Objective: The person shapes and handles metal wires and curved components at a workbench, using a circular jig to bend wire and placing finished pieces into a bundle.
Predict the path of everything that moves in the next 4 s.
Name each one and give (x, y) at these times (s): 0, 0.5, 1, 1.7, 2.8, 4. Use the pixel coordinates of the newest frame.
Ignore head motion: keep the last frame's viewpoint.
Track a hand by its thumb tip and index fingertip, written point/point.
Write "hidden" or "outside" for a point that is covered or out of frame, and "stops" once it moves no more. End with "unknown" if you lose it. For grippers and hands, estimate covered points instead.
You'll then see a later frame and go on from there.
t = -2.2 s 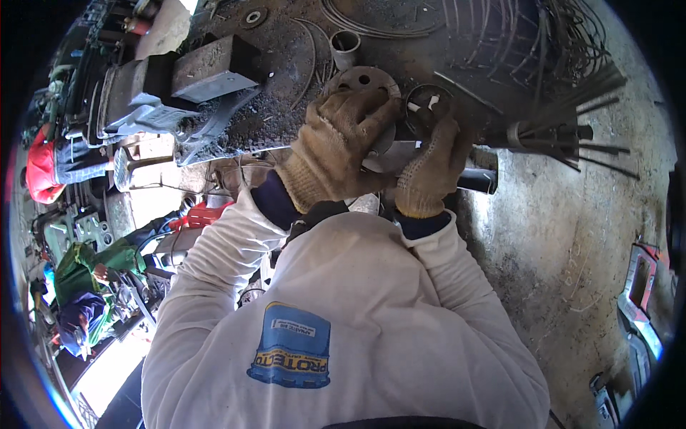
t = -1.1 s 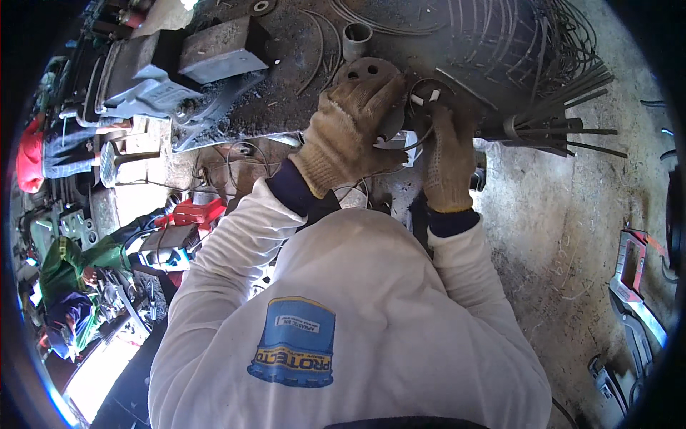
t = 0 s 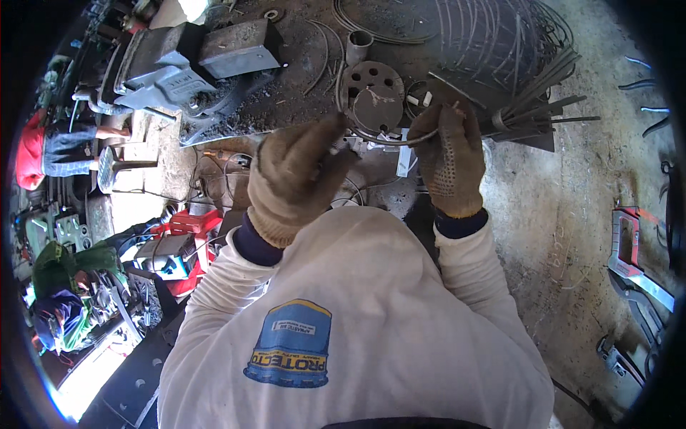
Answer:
curved metal rod: (372, 139) (357, 144) (376, 163) (375, 143) (386, 141) hidden
left hand: (348, 154)/(337, 116) (338, 126)/(342, 116) (354, 164)/(343, 146) (355, 157)/(341, 127) (396, 155)/(399, 88) (399, 144)/(407, 93)
right hand: (444, 110)/(432, 93) (444, 136)/(440, 118) (417, 154)/(405, 159) (414, 136)/(402, 142) (415, 137)/(403, 141) (423, 78)/(406, 68)

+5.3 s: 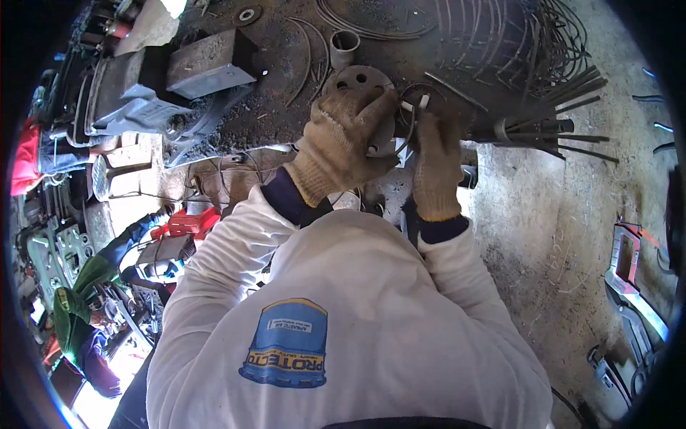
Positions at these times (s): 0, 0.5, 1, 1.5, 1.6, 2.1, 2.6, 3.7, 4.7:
curved metal rod: (401, 148) (369, 168) (333, 112) (246, 33) (234, 34) (353, 154) (352, 158) (350, 147) (355, 151)
left hand: (392, 156)/(395, 93) (333, 189)/(318, 118) (277, 169)/(273, 141) (176, 166)/(224, 125) (164, 177)/(217, 126) (268, 153)/(295, 135) (313, 124)/(328, 99) (319, 148)/(321, 118) (343, 161)/(345, 87)
right hand: (424, 113)/(422, 99) (420, 132)/(403, 127) (422, 115)/(401, 110) (390, 105)/(380, 88) (389, 104)/(376, 87) (419, 121)/(396, 111) (403, 159)/(393, 155) (394, 150)/(386, 149) (388, 148)/(383, 143)

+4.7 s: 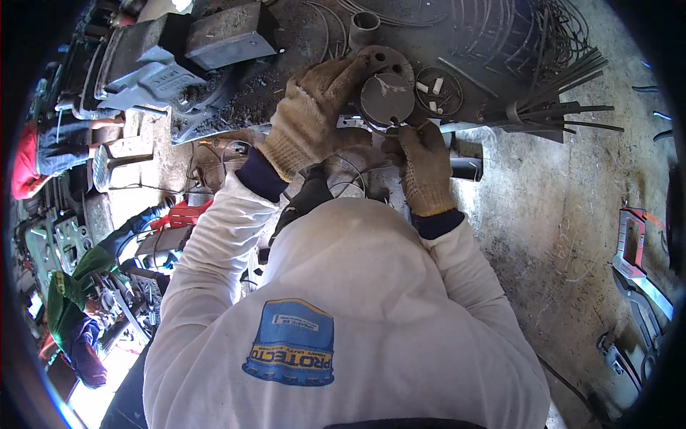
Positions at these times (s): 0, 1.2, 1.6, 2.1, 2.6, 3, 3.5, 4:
curved metal rod: (372, 127) (380, 128) (383, 132) hidden hidden hidden (382, 135) (348, 134)
left hand: (360, 136)/(367, 60) (384, 141)/(415, 72) (387, 137)/(424, 80) (395, 136)/(420, 89) (402, 136)/(425, 95) (399, 138)/(422, 86) (357, 129)/(352, 44) (301, 127)/(268, 60)
right hand: (405, 125)/(399, 122) (406, 125)/(401, 119) (407, 126)/(404, 118) (460, 85)/(447, 62) (462, 85)/(436, 63) (456, 76)/(445, 59) (423, 115)/(411, 119) (432, 83)/(410, 79)

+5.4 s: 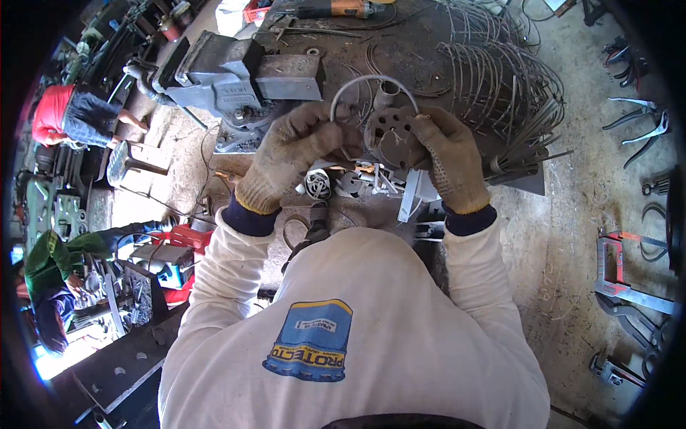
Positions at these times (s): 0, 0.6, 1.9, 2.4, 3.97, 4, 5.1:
curved metal rod: (364, 78) hidden (342, 187) (343, 178) (343, 192) (342, 193) (327, 182)
left hand: (335, 133)/(346, 112) (340, 178)/(344, 160) (329, 138)/(335, 138) (334, 125)/(337, 134) (313, 152)/(315, 154) (317, 151)/(320, 155) (323, 123)/(329, 125)
right hand: (418, 120)/(406, 124) (400, 167)/(399, 165) (361, 176)/(350, 182) (358, 191)/(352, 176) (361, 189)/(349, 194) (360, 187)/(347, 192) (344, 181)/(329, 182)

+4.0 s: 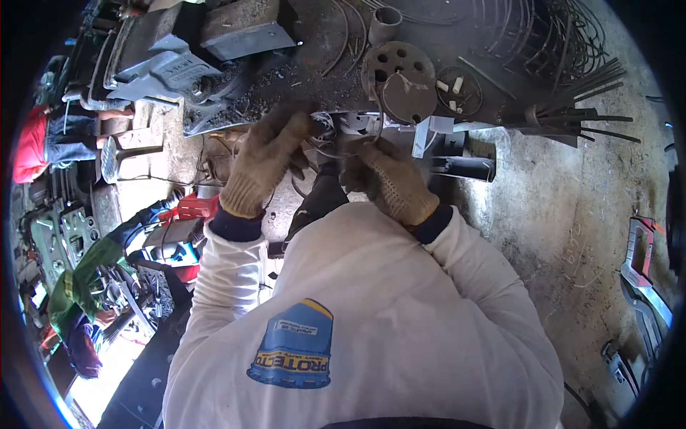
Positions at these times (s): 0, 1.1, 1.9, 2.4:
curved metal rod: (341, 157) (320, 147) (336, 134) (334, 138)
left hand: (300, 113)/(307, 112) (302, 74)/(313, 73) (313, 77)/(319, 82) (301, 88)/(309, 91)
right hand: (363, 147)/(348, 152) (342, 142)/(323, 144) (349, 141)/(345, 136) (354, 135)/(345, 139)

